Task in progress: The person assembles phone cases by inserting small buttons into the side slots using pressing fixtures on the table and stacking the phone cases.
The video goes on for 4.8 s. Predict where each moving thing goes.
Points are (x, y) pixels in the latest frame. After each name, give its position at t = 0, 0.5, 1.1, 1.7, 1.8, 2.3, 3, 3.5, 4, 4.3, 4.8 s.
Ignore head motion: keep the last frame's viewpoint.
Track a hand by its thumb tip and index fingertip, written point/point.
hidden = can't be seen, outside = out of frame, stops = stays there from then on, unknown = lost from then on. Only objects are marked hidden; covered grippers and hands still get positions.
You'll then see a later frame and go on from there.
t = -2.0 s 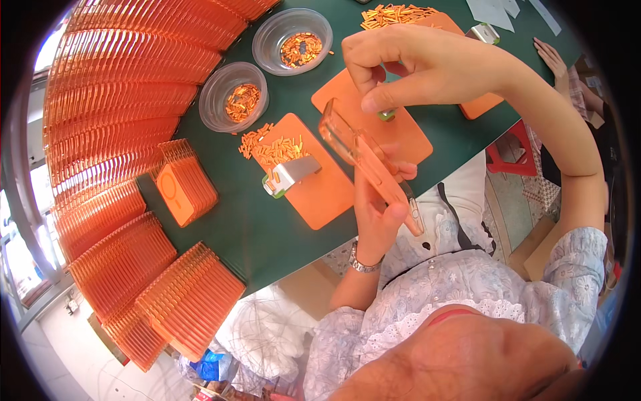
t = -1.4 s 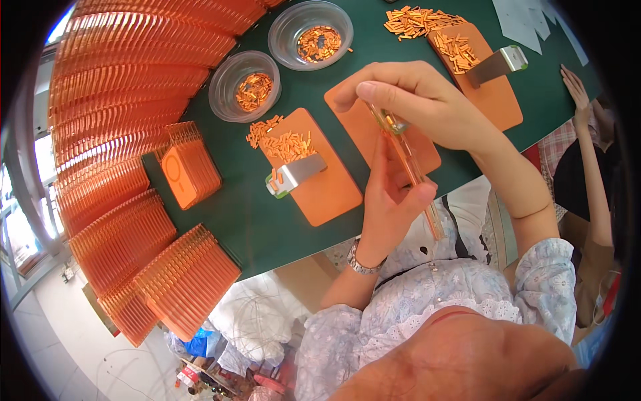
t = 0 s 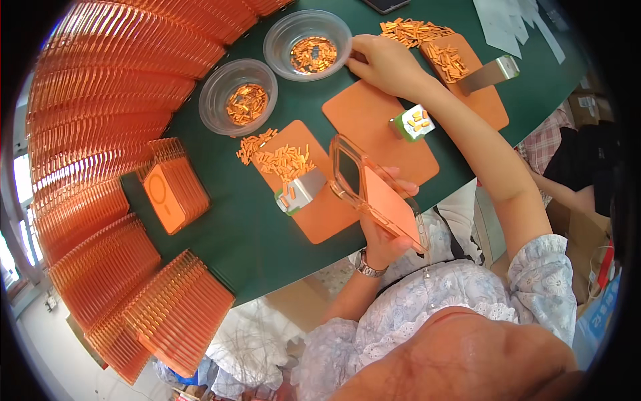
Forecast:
orange phone case with clear rim: (379, 195) (383, 193) (382, 191) (381, 190) (381, 190) (382, 193) (295, 243) (299, 218) (307, 218) (314, 218) (318, 216)
small orange side button: (346, 62) (340, 63) (430, 118) hidden hidden hidden hidden hidden hidden hidden hidden
left hand: (412, 243)/(371, 162) (416, 239)/(379, 163) (413, 236)/(382, 165) (410, 234)/(382, 165) (412, 234)/(383, 165) (415, 232)/(380, 163) (326, 285)/(308, 209) (322, 253)/(315, 194) (328, 255)/(311, 190) (331, 240)/(327, 193) (344, 232)/(329, 188)
right hand: (349, 62)/(346, 56) (340, 64)/(340, 57) (433, 107)/(433, 103) (410, 76)/(385, 74) (402, 69)/(367, 64) (389, 71)/(353, 71) (288, 170)/(302, 170) (282, 192)/(301, 175) (271, 180)/(297, 181) (270, 168)/(290, 188) (271, 163)/(282, 194)

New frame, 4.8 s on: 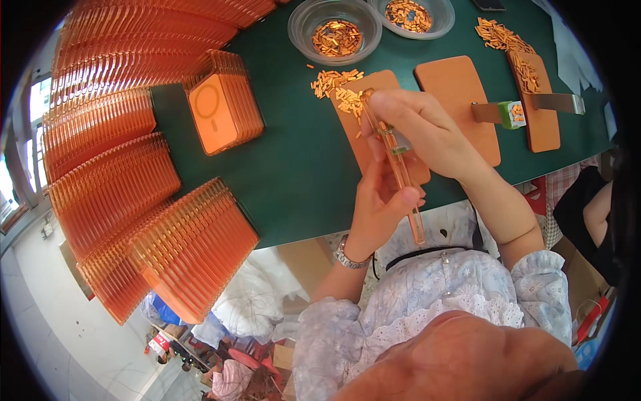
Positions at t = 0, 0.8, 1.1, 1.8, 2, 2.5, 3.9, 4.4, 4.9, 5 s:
orange phone case with clear rim: (398, 168) (346, 182) (344, 175) (349, 171) (350, 172) (384, 164) (183, 311) (211, 355) (143, 276) (144, 277)
small orange side button: hidden hidden (410, 90) (405, 128) hidden hidden hidden hidden hidden hidden
left hand: (416, 192)/(401, 146) (349, 201)/(342, 149) (363, 210)/(353, 148) (373, 215)/(359, 146) (375, 213)/(357, 145) (404, 203)/(373, 134) (233, 293)/(153, 272) (218, 379)/(176, 285) (158, 273)/(145, 272) (161, 275)/(152, 274)
right hand: (378, 99)/(372, 135) (404, 108)/(404, 101) (413, 96)/(408, 89) (418, 104)/(399, 100) (401, 124)/(391, 128) (397, 134)/(393, 134) (372, 119)/(371, 116) (374, 117)/(369, 118) stops

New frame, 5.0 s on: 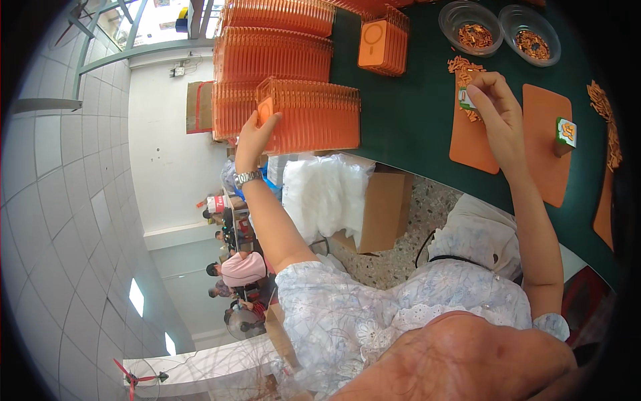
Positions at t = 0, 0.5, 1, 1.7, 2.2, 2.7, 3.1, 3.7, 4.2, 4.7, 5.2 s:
orange phone case with clear rim: (372, 41) (372, 41) (373, 34) (371, 26) (421, 89) (432, 118) (421, 111) (449, 132) (476, 137) (480, 145) (437, 138)
left hand: (278, 117)/(269, 118) (277, 118)/(255, 113) (393, 48)/(346, 32) (395, 41)/(356, 29) (427, 109)/(422, 74) (421, 150)/(457, 117) (413, 160)/(442, 94) (444, 150)/(468, 123) (472, 162)/(485, 127) (478, 186)/(483, 136) (444, 179)/(468, 132)
right hand: (473, 91)/(470, 91) (472, 91)/(469, 91) (483, 84)/(474, 89) (473, 87)/(478, 93) (475, 94)/(481, 99) (479, 93)/(488, 99) (480, 91)/(492, 95) (473, 96)/(486, 99) (470, 76)/(482, 94) (477, 89)/(499, 106) (511, 77)/(508, 79)

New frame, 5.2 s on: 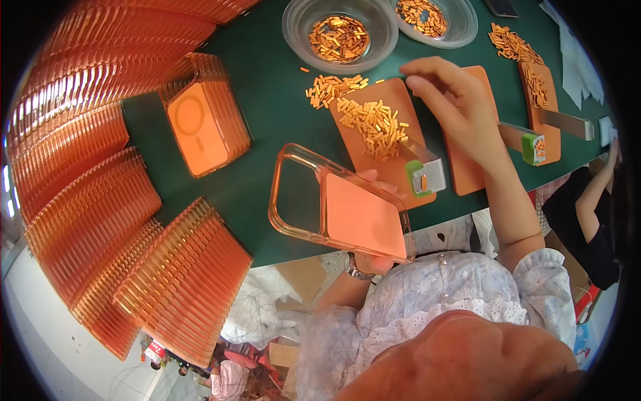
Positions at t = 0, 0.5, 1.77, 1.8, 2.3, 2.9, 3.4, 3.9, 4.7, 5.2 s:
orange phone case with clear rim: (344, 208) (353, 201) (390, 192) (395, 191) (407, 185) (395, 181) (459, 219) (468, 179) (457, 170) (461, 168)
left hand: (398, 264)/(370, 171) (396, 264)/(368, 167) (410, 257)/(348, 149) (416, 250)/(351, 147) (434, 224)/(382, 148) (424, 208)/(370, 145) (465, 249)/(438, 188) (498, 227)/(456, 146) (484, 211)/(452, 144) (486, 205)/(456, 140)
right hand: (419, 82)/(410, 82) (387, 109)/(385, 97) (410, 176)/(418, 161) (411, 171)/(418, 160) (401, 146)/(429, 149) (392, 147)/(402, 147) (504, 260)/(504, 253) (522, 130)/(519, 131) (524, 130)/(519, 130) (528, 133)/(529, 133)

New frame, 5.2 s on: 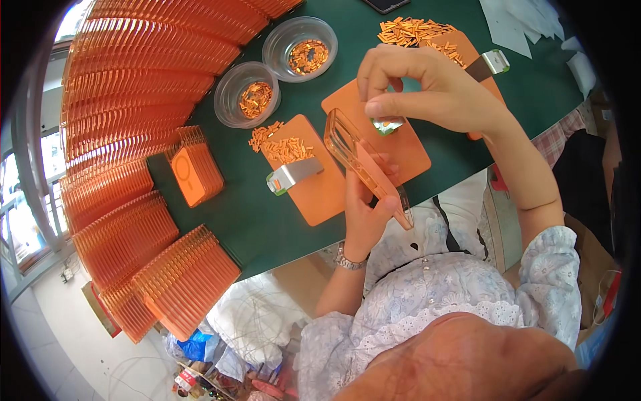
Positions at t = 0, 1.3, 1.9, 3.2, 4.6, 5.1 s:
orange phone case with clear rim: (368, 168) (398, 169) (378, 150) (440, 165) (443, 151) (461, 177)
long orange side button: hidden hidden hidden (425, 45) (500, 59) (496, 62)
left hand: (398, 194)/(367, 146) (422, 180)/(389, 140) (395, 158)/(386, 141) (476, 203)/(433, 132) (478, 194)/(433, 122) (483, 229)/(457, 145)
right hand: (376, 109)/(390, 107) (356, 105)/(393, 104) (362, 79)/(372, 98) (437, 48)/(436, 44) (505, 61)/(496, 59) (501, 72)/(489, 67)

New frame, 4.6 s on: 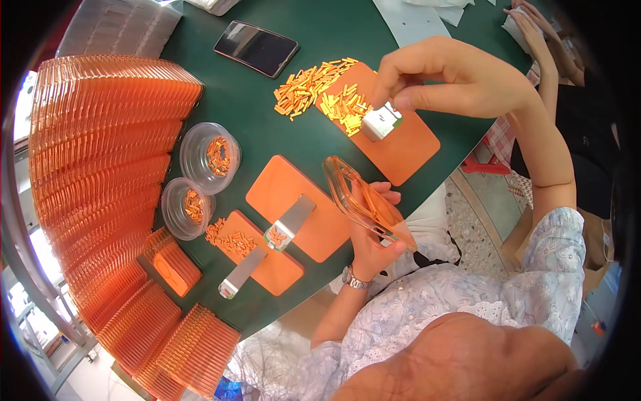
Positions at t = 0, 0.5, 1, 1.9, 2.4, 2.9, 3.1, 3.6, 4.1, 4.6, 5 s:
orange phone case with clear rim: (370, 204) (397, 220) (406, 143) (429, 161) (257, 364) (174, 379) (175, 378) (173, 377) (185, 388) hidden hidden
orange phone case with clear rim: (168, 272) (168, 272) (168, 272) (168, 272) (168, 272) (168, 272) (168, 272) (168, 272) (168, 272) (161, 265) (154, 279)
left hand: (408, 245)/(355, 175) (424, 271)/(385, 190) (418, 145)/(419, 132) (427, 217)/(395, 142) (273, 341)/(213, 370) (178, 368)/(180, 375) (181, 370)/(185, 375) (181, 370)/(174, 375) (167, 345)/(145, 348) (176, 261)/(154, 271) (165, 277)/(149, 282)
right hand: (397, 103)/(389, 102) (396, 119)/(383, 114) (353, 71)/(338, 81) (427, 73)/(414, 82) (340, 256)/(285, 248) (359, 213)/(324, 225) (373, 193)/(339, 205) (379, 188)/(348, 205) (378, 203)/(353, 216) (408, 76)/(399, 75) (346, 83)/(348, 72)

